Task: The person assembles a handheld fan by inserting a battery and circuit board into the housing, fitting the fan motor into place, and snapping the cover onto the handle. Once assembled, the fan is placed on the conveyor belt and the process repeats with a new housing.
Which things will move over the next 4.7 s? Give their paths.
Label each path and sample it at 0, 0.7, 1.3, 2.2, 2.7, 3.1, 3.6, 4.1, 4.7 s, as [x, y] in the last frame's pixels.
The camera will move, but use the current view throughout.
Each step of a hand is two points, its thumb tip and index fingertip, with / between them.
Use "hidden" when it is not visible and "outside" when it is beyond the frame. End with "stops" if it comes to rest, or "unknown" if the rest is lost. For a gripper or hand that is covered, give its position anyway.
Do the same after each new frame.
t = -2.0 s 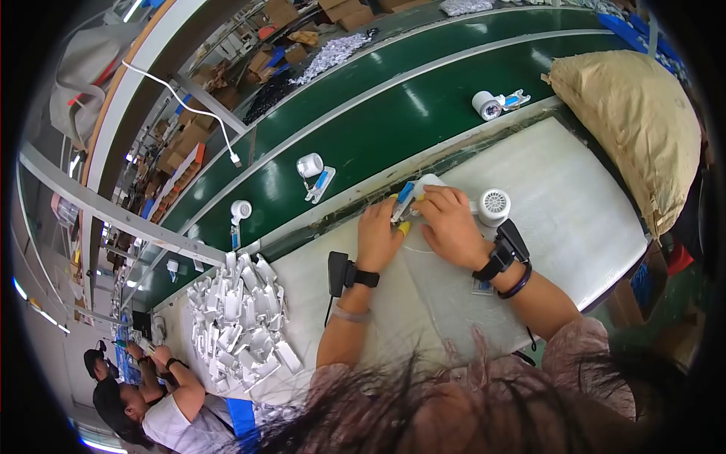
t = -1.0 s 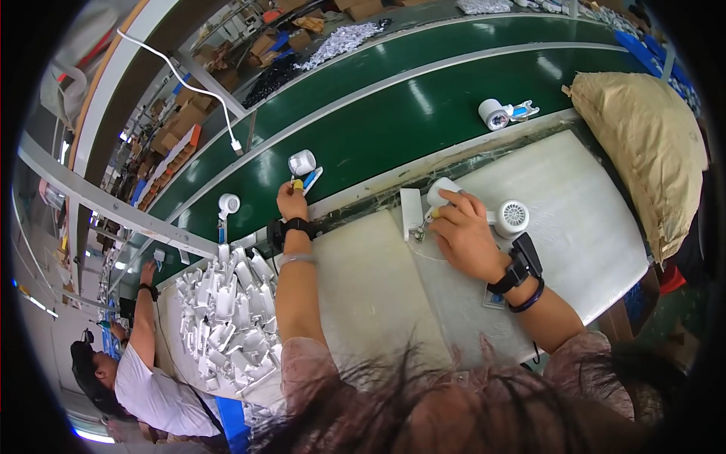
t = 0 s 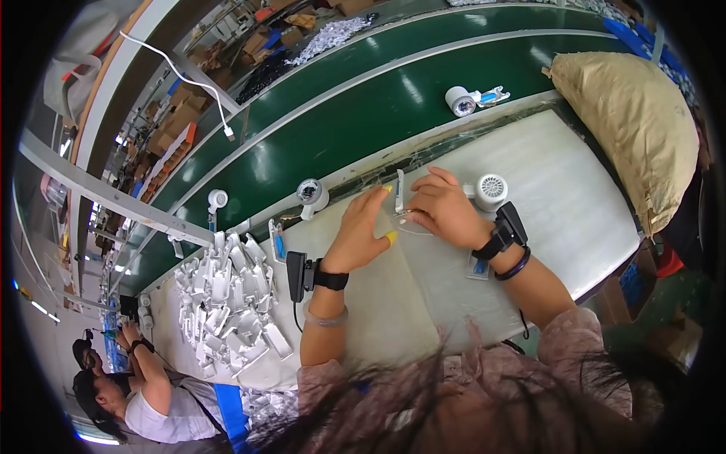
white fan head wired to battery handle: [404, 193] [408, 236] [392, 221] [405, 216] [410, 215] [408, 215] [412, 220] [369, 185] [320, 139]
white fan head wired to battery handle: [474, 101] [474, 101] [474, 101] [474, 101] [474, 101] [474, 101] [474, 101] [474, 101] [436, 114]
left hand: [391, 229]/[388, 194] [396, 237]/[400, 229] [384, 216]/[391, 206] [395, 222]/[398, 197] [398, 223]/[402, 199] [405, 223]/[406, 203] [402, 220]/[400, 207] [342, 155]/[357, 162] [390, 137]/[388, 108]
right hand: [414, 215]/[412, 208] [416, 220]/[413, 226] [417, 227]/[417, 219] [417, 218]/[413, 212] unknown

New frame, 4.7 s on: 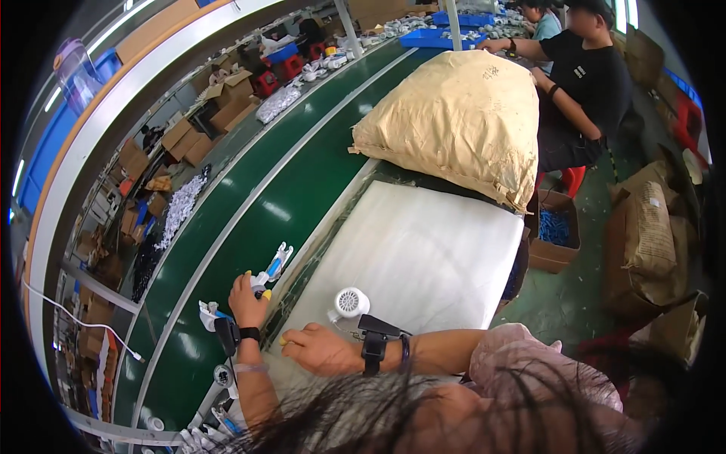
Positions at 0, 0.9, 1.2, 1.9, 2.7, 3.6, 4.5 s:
white fan head wired to battery handle: [268, 274] [298, 359] [303, 388] [302, 385] [270, 376] [284, 357] [294, 356]
left hand: [261, 292]/[244, 269] [296, 371]/[274, 341] [301, 371]/[286, 339] [294, 359]/[301, 343] [259, 356]/[259, 344] [292, 353]/[288, 338] [294, 357]/[288, 343]
right hand: [299, 359]/[287, 353] [284, 326]/[290, 344] [296, 380]/[307, 382] [302, 376]/[305, 381] [305, 360]/[296, 364] [303, 345]/[292, 343] [306, 349]/[293, 348]

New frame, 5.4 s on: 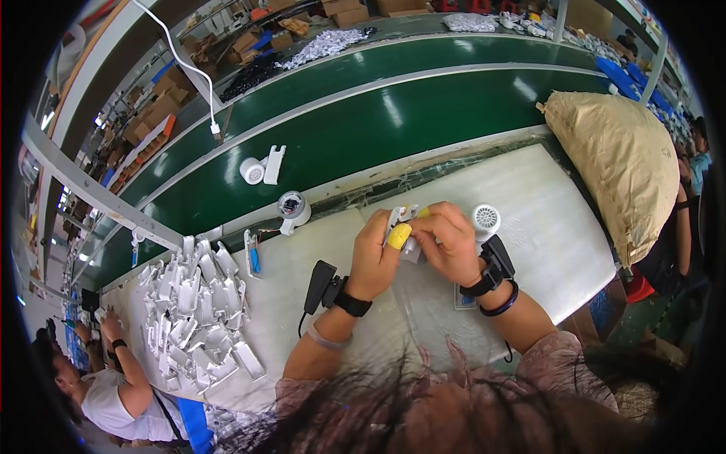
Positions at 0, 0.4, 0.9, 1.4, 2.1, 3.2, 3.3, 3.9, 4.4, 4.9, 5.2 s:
white fan head wired to battery handle: [406, 233] [395, 232] [332, 145] [268, 179] stops
white fan head wired to battery handle: [484, 224] [484, 224] [484, 224] [477, 254] [395, 281] [401, 287] [393, 285] stops
left hand: [405, 228]/[405, 219] [378, 202]/[391, 209] [316, 149]/[297, 154] [474, 266]/[446, 251] [400, 266]/[398, 227] [378, 269]/[378, 249] [374, 261]/[378, 246] [394, 282]/[391, 259] [392, 285]/[394, 259] [399, 281]/[397, 259] [396, 278]/[398, 257]
right hand: [416, 232]/[414, 225] [532, 242]/[500, 274] [659, 321]/[589, 388] [657, 362]/[590, 418] [428, 252]/[417, 242] [422, 276]/[424, 268] [420, 271]/[422, 265] [411, 280]/[407, 274] stops

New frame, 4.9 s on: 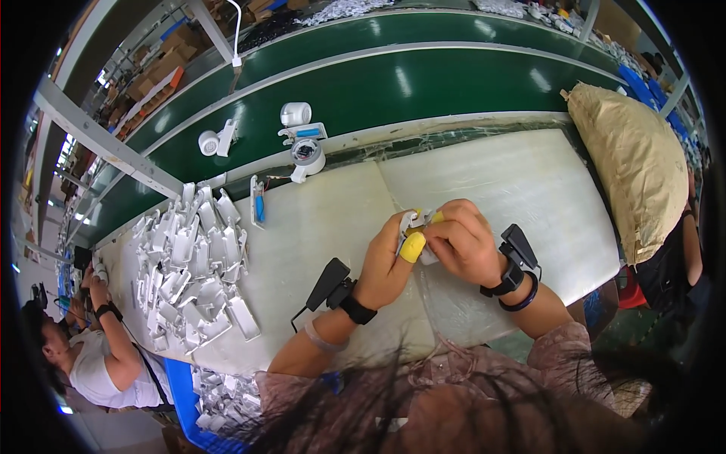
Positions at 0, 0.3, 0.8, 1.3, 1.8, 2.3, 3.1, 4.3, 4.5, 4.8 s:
white fan head wired to battery handle: [296, 166] [296, 166] [296, 166] [296, 166] [296, 166] [296, 166] [323, 185] [403, 228] stops
white fan head wired to battery handle: [416, 235] [416, 235] [418, 234] [418, 234] [412, 234] [399, 119] [347, 95] stops
left hand: [417, 239]/[416, 217] [414, 235]/[417, 215] [422, 238]/[423, 217] [422, 236]/[424, 220] [417, 229]/[422, 220] [372, 193]/[354, 169] [331, 197]/[321, 187] [395, 242]/[407, 213] [398, 240]/[407, 214] [402, 240]/[409, 217]
right hand: [429, 238]/[430, 230] [432, 237]/[432, 230] [432, 238]/[429, 227] [429, 241]/[430, 229] [429, 236]/[428, 227] [409, 93]/[410, 86] [349, 187]/[342, 182] [422, 239]/[422, 234] stops

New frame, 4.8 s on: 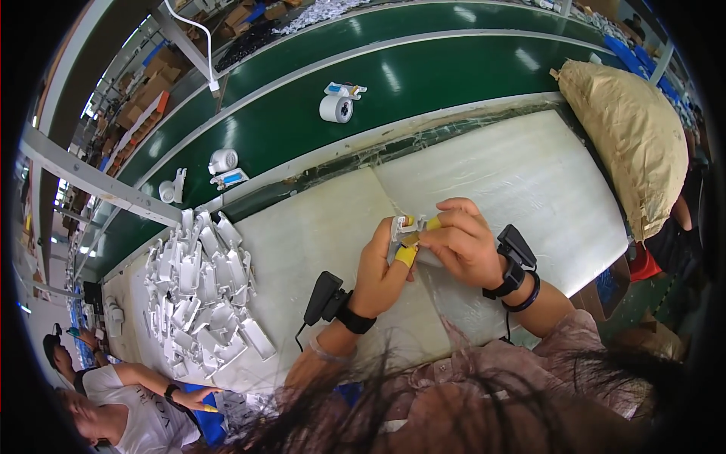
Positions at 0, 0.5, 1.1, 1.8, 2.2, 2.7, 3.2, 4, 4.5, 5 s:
left hand: [406, 246]/[411, 222] [407, 248]/[410, 225] [406, 246]/[411, 225] [406, 246]/[412, 225] [411, 247]/[414, 221] [410, 241]/[414, 221] [403, 235]/[412, 223] stops
right hand: [427, 244]/[425, 237] [427, 246]/[425, 238] [427, 246]/[425, 239] [428, 243]/[426, 235] [428, 244]/[426, 237] [429, 243]/[426, 235] [420, 255]/[422, 234] [421, 253]/[422, 242] [424, 245]/[424, 237] [421, 246]/[421, 221]

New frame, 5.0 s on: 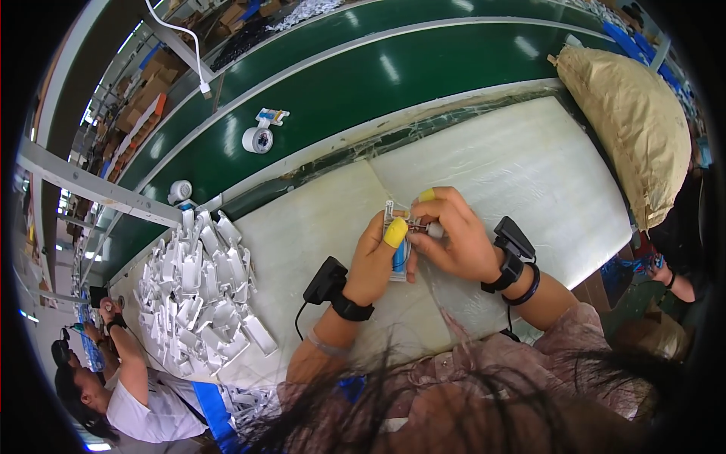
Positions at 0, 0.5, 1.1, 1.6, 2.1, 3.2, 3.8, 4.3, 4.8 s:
white fan head wired to battery handle: [406, 236] [393, 226] [436, 219] [441, 229] [424, 255] [365, 226] [365, 224] [387, 211] [393, 191]
white plastic handle cover: [260, 335] [260, 335] [260, 335] [260, 335] [260, 335] [260, 335] [260, 335] [260, 335] [257, 315]
left hand: [399, 224]/[410, 219] [370, 210]/[382, 203] [419, 242]/[420, 236] [430, 257]/[434, 249] [411, 230]/[435, 243] [353, 205]/[352, 192] [360, 207]/[348, 195] [368, 188]/[363, 184] [387, 187]/[375, 174]
right hand: [418, 238]/[417, 212] [421, 247]/[411, 198] [449, 217]/[439, 174] [443, 218]/[436, 190] [440, 202]/[421, 206] [409, 257]/[389, 227] [391, 293]/[387, 233] [397, 242]/[378, 213] [278, 355]/[266, 329]

